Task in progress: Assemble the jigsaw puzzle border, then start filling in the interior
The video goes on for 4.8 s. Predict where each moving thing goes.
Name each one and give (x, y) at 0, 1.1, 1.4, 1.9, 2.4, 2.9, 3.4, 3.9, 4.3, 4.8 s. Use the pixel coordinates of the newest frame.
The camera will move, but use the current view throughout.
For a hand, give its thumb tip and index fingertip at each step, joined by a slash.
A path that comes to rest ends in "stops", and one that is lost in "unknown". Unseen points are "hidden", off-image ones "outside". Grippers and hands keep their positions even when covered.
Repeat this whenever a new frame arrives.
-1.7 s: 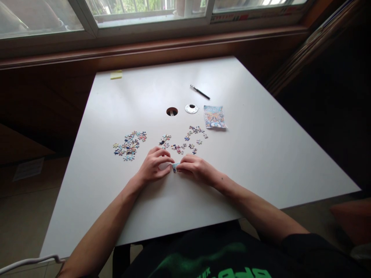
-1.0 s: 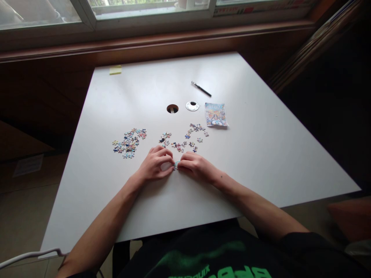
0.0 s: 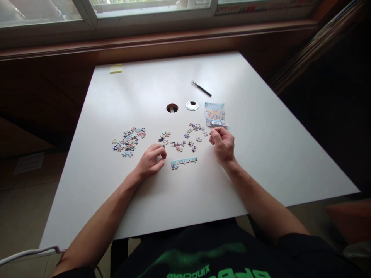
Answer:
left hand: (162, 160)/(164, 161) (172, 167)/(172, 162) stops
right hand: (212, 130)/(212, 136) (199, 159)/(198, 157) stops

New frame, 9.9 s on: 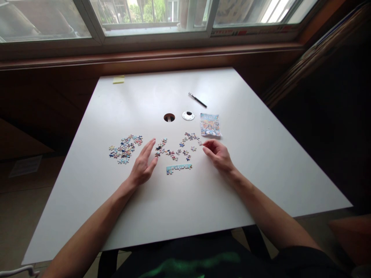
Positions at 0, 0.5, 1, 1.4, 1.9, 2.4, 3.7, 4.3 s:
left hand: (156, 158)/(156, 141) (157, 159)/(159, 157) (154, 161)/(144, 166) (152, 163)/(141, 166) (151, 163)/(139, 166) (149, 165)/(136, 169) (153, 162)/(143, 164) (155, 160)/(143, 164)
right hand: (203, 148)/(204, 147) (207, 147)/(208, 146) (214, 152)/(223, 152) (216, 150)/(224, 149) (215, 151)/(223, 150) (214, 152)/(223, 151) (213, 152)/(223, 152) (209, 150)/(218, 151)

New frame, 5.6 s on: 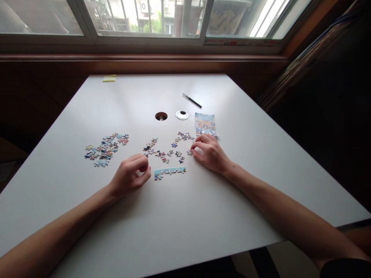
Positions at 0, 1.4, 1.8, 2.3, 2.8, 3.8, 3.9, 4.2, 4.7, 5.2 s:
pale multicolored jigsaw edge piece: (190, 152) (186, 155) (172, 172) (166, 180) (165, 180) (166, 180) (166, 179) stops
left hand: (148, 167)/(141, 174) (157, 178)/(160, 178) (160, 177)/(163, 177) (162, 177)/(165, 176) (161, 177)/(165, 177) (164, 181)/(163, 177) (164, 180)/(163, 177) (161, 181)/(162, 177) (156, 179)/(157, 177) (152, 176)/(145, 182)
right hand: (194, 149)/(192, 150) (190, 156)/(188, 154) (177, 174)/(176, 172) (172, 179)/(171, 177) (171, 179)/(170, 176) (172, 179)/(170, 178) (172, 179)/(170, 178) (191, 153)/(194, 157) (203, 145)/(200, 143) (201, 146)/(198, 143)

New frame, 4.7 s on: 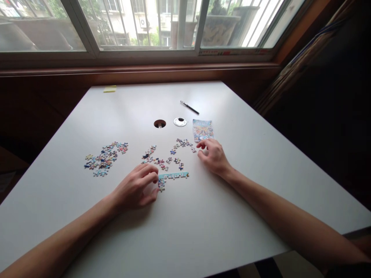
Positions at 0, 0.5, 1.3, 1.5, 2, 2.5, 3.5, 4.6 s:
left hand: (155, 187)/(155, 186) (151, 184)/(143, 191) (145, 191)/(139, 194) stops
right hand: (201, 151)/(198, 149) (200, 152)/(197, 150) (200, 153)/(203, 154) (200, 153)/(203, 154) (200, 153)/(205, 157) stops

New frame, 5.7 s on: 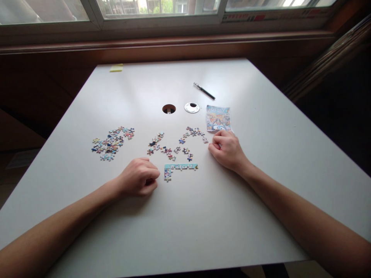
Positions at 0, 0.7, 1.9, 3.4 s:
small multicolored jigsaw piece: (206, 141) (206, 141) (202, 144) (199, 148)
right hand: (212, 145)/(221, 151) (212, 145)/(221, 151) (203, 146)/(205, 144) (204, 147)/(203, 148)

